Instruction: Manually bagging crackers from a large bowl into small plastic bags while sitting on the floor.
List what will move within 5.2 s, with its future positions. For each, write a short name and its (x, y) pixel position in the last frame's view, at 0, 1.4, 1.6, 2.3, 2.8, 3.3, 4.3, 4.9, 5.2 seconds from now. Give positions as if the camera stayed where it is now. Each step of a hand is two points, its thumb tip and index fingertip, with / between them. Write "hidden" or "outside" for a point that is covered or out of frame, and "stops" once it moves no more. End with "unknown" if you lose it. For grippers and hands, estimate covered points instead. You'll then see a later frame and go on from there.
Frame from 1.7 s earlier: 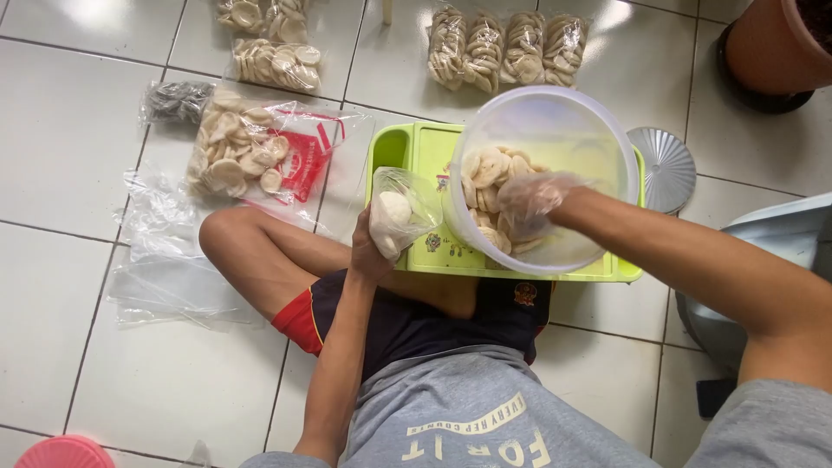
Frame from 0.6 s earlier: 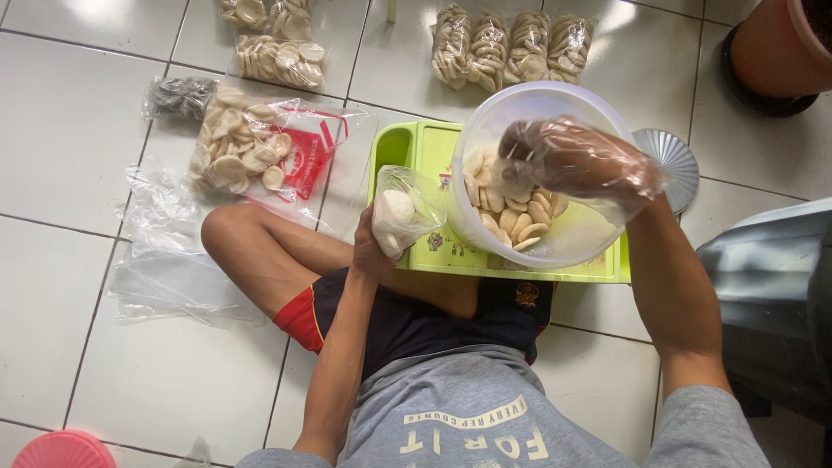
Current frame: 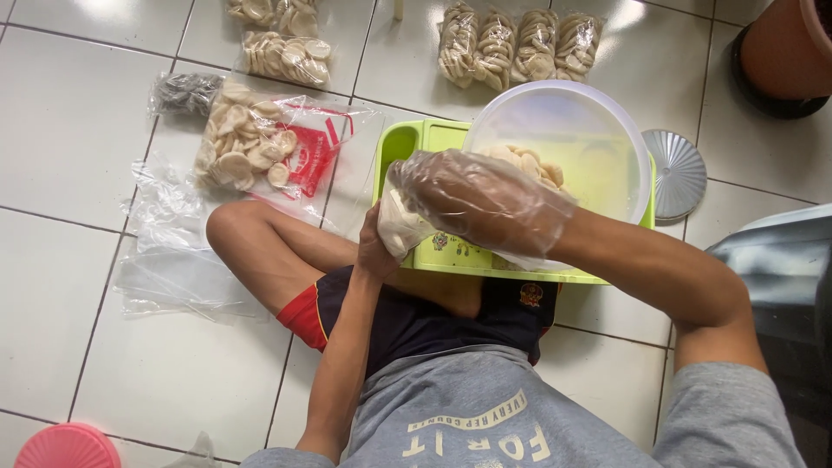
left hand: (375, 197)/(403, 190) (375, 201)/(397, 200) (375, 199)/(399, 199) (370, 199)/(396, 192) (314, 269)/(319, 244) (473, 457)/(473, 449) (444, 451)/(456, 457) (454, 449)/(475, 452) (481, 437)/(487, 442)
right hand: (449, 198)/(424, 187) (422, 212)/(392, 198) (420, 217)/(401, 195) (409, 216)/(401, 196) (389, 202)/(404, 191) (400, 203)/(392, 190) (386, 207)/(399, 195) stops

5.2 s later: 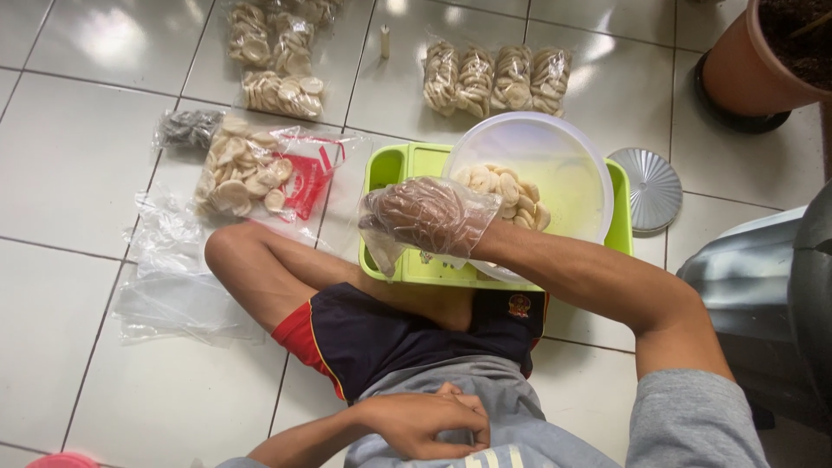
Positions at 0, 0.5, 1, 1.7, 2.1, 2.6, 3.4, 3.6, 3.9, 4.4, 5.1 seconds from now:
small clear plastic bag of crackers: (380, 244) (381, 245) (381, 246) (382, 248) (380, 251) (377, 252) (380, 241) (381, 239) (380, 231) (388, 219) (387, 217)
left hand: (470, 448)/(476, 454) (455, 446)/(457, 451) (444, 447)/(448, 456) (359, 289)/(374, 290) (331, 237)/(365, 243) (351, 227)/(383, 226) (369, 214)/(390, 205) (369, 213)/(391, 204) (365, 212)/(386, 211) (365, 208)/(382, 211) (364, 203)/(380, 209)
right hand: (375, 225)/(387, 220) (375, 223)/(388, 218) (384, 223)/(389, 220) (375, 227)/(390, 218) (400, 227)/(380, 209) (399, 228)/(385, 215) (406, 231)/(386, 211) (409, 225)/(388, 208) (397, 211)/(386, 196) (482, 146)/(510, 156) (473, 189)/(469, 185)

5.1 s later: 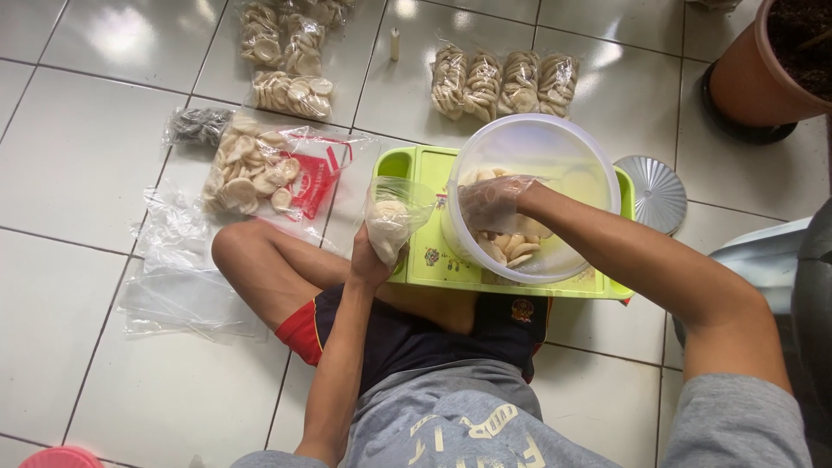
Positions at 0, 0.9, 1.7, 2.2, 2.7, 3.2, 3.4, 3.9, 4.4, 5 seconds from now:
small clear plastic bag of crackers: (393, 220) (394, 221) (391, 233) (380, 235) stops
round pale cracker: hidden (475, 170) (388, 206) hidden hidden hidden hidden hidden hidden hidden
left hand: (370, 206)/(385, 212) (372, 208)/(387, 215) (371, 215)/(390, 216) (365, 215)/(386, 216) (367, 217)/(390, 214) (349, 221)/(379, 213) (349, 230)/(381, 219) (360, 228)/(384, 222) stops
right hand: (478, 194)/(474, 190) (489, 183)/(460, 159) (402, 205)/(372, 190) (403, 223)/(379, 221) (402, 225)/(361, 210) (381, 211)/(380, 196) (382, 210)/(379, 191) (405, 219)/(362, 207) (407, 220)/(389, 196) (397, 224)/(368, 207)

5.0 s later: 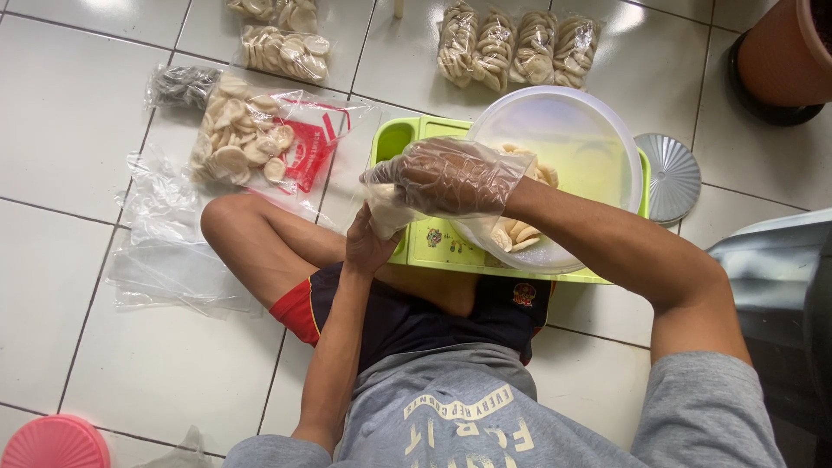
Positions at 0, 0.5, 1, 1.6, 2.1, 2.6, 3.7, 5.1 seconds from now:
small clear plastic bag of crackers: (386, 208) (392, 210) (375, 202) (378, 198) (373, 190) stops
left hand: (365, 199)/(386, 191) (367, 200)/(391, 191) (345, 190)/(375, 174) (351, 192)/(375, 169) (344, 184)/(370, 173) (340, 175)/(356, 142) (340, 175)/(356, 153) (339, 168)/(361, 150)
right hand: (401, 195)/(370, 175) (392, 193)/(389, 166) (406, 199)/(397, 190) (409, 190)/(390, 169) (391, 182)/(372, 149) (394, 167)/(375, 140) (391, 176)/(371, 160) (397, 185)/(381, 184)

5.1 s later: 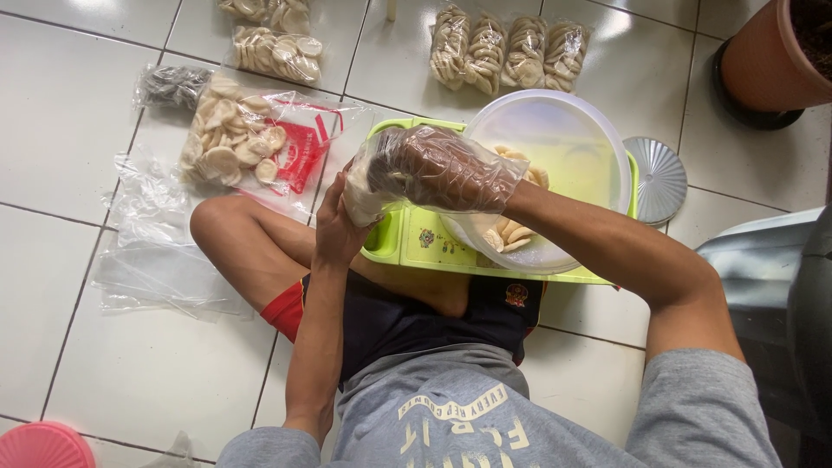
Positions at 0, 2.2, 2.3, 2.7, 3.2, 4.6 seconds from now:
small clear plastic bag of crackers: (367, 190) (387, 195) (384, 195) (372, 199) (381, 195) (376, 210)
left hand: (337, 170)/(360, 152) (354, 199)/(380, 185) (351, 195)/(373, 187) (345, 194)/(364, 194) (396, 229)/(373, 198) (355, 196)/(378, 190)
right hand: (397, 187)/(382, 186) (476, 149)/(466, 132) (554, 117)/(531, 127) (521, 162)/(515, 167) (523, 119)/(535, 110) (401, 190)/(381, 183)

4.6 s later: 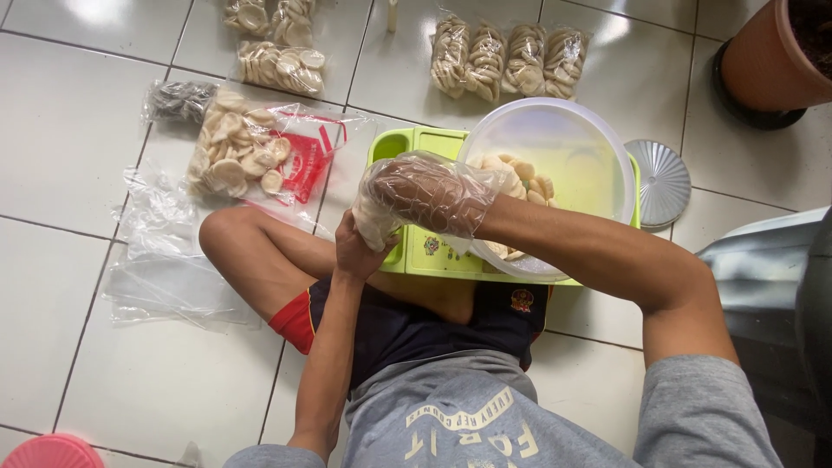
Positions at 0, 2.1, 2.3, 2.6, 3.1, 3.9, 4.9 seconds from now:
small clear plastic bag of crackers: (374, 217) (388, 203) (383, 204) (386, 204) (389, 204) (377, 214) (373, 217)
round pale cracker: hidden hidden hidden hidden (491, 142) (368, 198) hidden
left hand: (354, 203)/(376, 197) (365, 208)/(376, 198) (356, 200)/(376, 197) (371, 211)/(378, 202) (368, 215)/(376, 205) (357, 201)/(376, 200) (356, 201)/(375, 199)
right hand: (398, 197)/(378, 190) (522, 105)/(477, 132) (508, 169)/(513, 165) (482, 172)/(508, 165) (494, 121)/(510, 130) (379, 209)/(374, 198) (398, 213)/(373, 201)

